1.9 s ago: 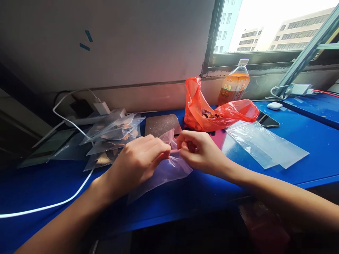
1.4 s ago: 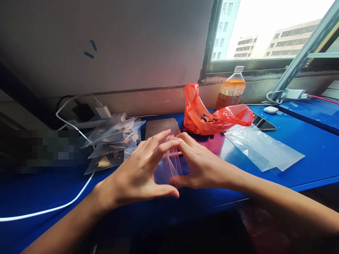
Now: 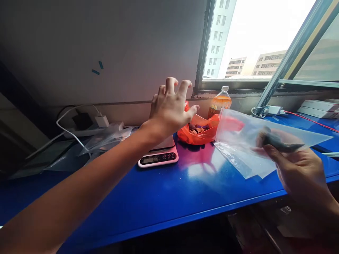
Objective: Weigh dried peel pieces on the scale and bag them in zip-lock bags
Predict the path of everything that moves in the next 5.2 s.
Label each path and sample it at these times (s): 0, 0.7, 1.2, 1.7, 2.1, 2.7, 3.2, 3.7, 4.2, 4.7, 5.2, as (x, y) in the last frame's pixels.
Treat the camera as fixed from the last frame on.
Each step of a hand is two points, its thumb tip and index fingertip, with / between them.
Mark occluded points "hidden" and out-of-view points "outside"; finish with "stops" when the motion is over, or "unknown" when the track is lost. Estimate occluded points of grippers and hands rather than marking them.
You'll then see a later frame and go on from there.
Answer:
clear zip-lock bag: (262, 141) (207, 118) (212, 99) (221, 71) (182, 127) (175, 189) (177, 189) (178, 187) (187, 213) (175, 205) (175, 185)
left hand: (192, 111)/(193, 92) (177, 119)/(180, 105) (176, 115)/(179, 107) (168, 134)/(167, 129) (157, 137)/(155, 136) (157, 158)/(157, 157) (160, 156)/(160, 151) (158, 156)/(154, 163) (166, 168)/(167, 173) (154, 158)/(152, 168) (149, 156)/(142, 167)
right hand: (262, 143)/(261, 135) (213, 117)/(209, 114) unknown

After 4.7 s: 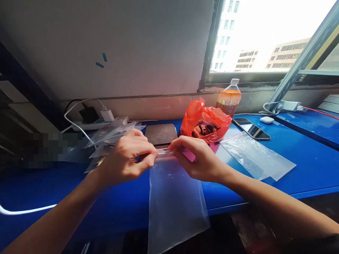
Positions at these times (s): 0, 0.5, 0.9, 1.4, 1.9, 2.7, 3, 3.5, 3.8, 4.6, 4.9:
clear zip-lock bag: (176, 201) (177, 181) (169, 180) (179, 187) (168, 197) (238, 149) (243, 151) (254, 157) stops
clear zip-lock bag: (110, 131) (110, 131) (110, 131) (110, 131) (110, 131) (110, 131) (106, 132) (164, 139) (178, 172) (179, 191) (165, 213)
left hand: (155, 153)/(153, 163) (150, 150)/(143, 161) (153, 144)/(156, 149) (159, 151)/(160, 152) (162, 157)/(164, 157) (115, 122)/(111, 118) (110, 124)/(111, 126) (166, 170)/(178, 171) (164, 154)/(172, 148) (161, 151)/(163, 153) (174, 164)/(173, 170)
right hand: (178, 155)/(171, 154) (190, 140)/(181, 138) (178, 145)/(175, 145) (179, 148)/(178, 150) (170, 156)/(170, 158) (266, 120)/(255, 123) unknown

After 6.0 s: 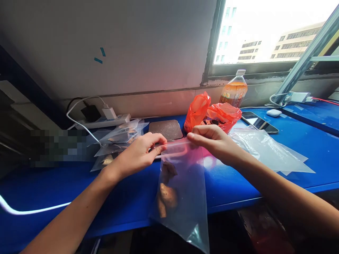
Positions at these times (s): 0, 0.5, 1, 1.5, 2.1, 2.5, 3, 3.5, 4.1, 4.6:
clear zip-lock bag: (181, 190) (180, 135) (269, 140) (240, 108) (220, 97) (221, 82) (181, 111) (186, 159) (181, 191) (188, 177)
left hand: (167, 149)/(167, 151) (137, 122)/(135, 122) (171, 147)/(171, 126) (175, 156)/(179, 137) (176, 162)/(184, 146) (176, 163)/(184, 149) (152, 130)/(163, 127) (166, 141)/(165, 146) (169, 156)/(169, 164) (159, 145)/(154, 155)
right hand: (183, 138)/(200, 148) (206, 179)/(195, 156) (275, 153)/(274, 144) (259, 115)/(260, 115) (216, 90)/(220, 90) (239, 48)/(239, 56) (220, 95)/(218, 100) (219, 122)/(217, 127) (188, 146)/(198, 156) (196, 133)/(207, 143)

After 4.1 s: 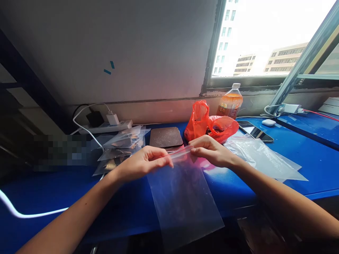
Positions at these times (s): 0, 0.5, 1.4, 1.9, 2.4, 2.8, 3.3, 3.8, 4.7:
clear zip-lock bag: (183, 196) (189, 182) (183, 192) (191, 215) (198, 218) (172, 193) (159, 196) (159, 201) (153, 188)
left hand: (172, 162)/(172, 170) (162, 151)/(157, 161) (161, 156)/(154, 169) (173, 171)/(170, 179) (177, 173)/(169, 184) (147, 158)/(145, 167) (154, 155)/(155, 160) (154, 157)/(154, 162) (149, 148)/(149, 150)
right hand: (189, 152)/(198, 163) (197, 141)/(207, 150) (187, 154)/(205, 156) (187, 176)/(191, 179) (183, 176)/(189, 180) (196, 153)/(203, 159) (179, 162)/(175, 164) (181, 162)/(179, 167) (189, 159)/(190, 162)

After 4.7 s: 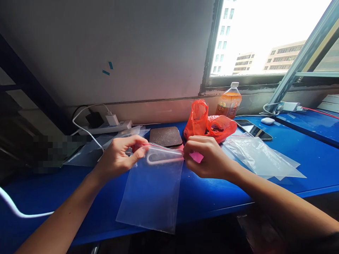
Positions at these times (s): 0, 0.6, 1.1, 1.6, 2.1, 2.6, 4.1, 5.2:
clear zip-lock bag: (153, 187) (154, 186) (156, 187) (172, 188) (171, 188) (173, 188) (180, 189) (180, 183)
left hand: (148, 148)/(148, 150) (148, 148)/(149, 151) (148, 149)/(149, 152) (153, 156)/(153, 158) (152, 155)/(152, 158) (153, 156)/(153, 159) (155, 160)/(156, 162) (151, 152)/(151, 157)
right hand: (188, 158)/(189, 161) (187, 155)/(189, 159) (188, 151)/(186, 156) (192, 151)/(197, 156) (189, 147)/(188, 151) (190, 148)/(191, 153) (193, 146)/(195, 152) (184, 148)/(188, 159)

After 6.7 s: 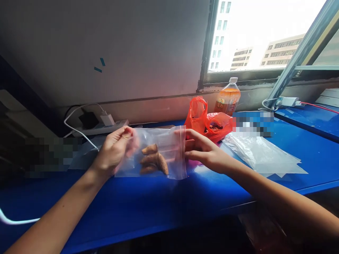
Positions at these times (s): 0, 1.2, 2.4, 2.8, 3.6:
clear zip-lock bag: (154, 152) (158, 162) stops
left hand: (135, 129)/(134, 141) (173, 176)/(166, 179) (169, 173)/(168, 182) (175, 183)/(166, 188) (169, 179)/(170, 189)
right hand: (185, 158)/(174, 138) (171, 172)/(171, 144) (173, 172)/(179, 171) (169, 180)/(181, 189) (169, 189)/(184, 188)

